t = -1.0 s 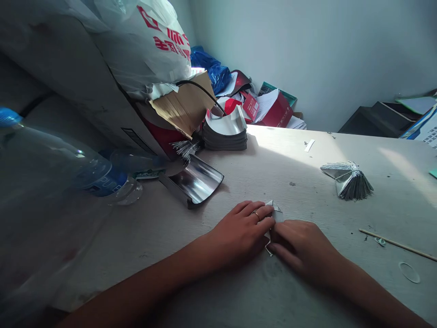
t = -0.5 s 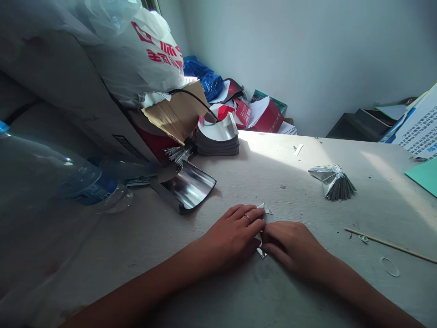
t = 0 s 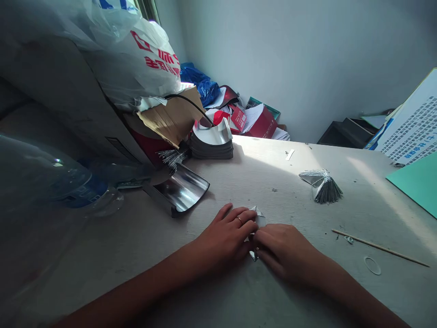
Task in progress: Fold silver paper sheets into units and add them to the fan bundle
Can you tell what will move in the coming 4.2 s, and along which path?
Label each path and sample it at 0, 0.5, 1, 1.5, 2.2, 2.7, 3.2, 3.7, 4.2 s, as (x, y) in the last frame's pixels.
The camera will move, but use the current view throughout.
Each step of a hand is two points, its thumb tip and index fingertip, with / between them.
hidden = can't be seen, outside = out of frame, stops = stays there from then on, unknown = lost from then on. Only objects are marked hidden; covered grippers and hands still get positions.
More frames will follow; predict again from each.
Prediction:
right hand: (260, 250)/(264, 253) (260, 251)/(262, 252) (266, 252)/(267, 254) (263, 249)/(266, 251) (262, 250)/(265, 249) (260, 254)/(266, 251) (258, 257)/(267, 253) stops

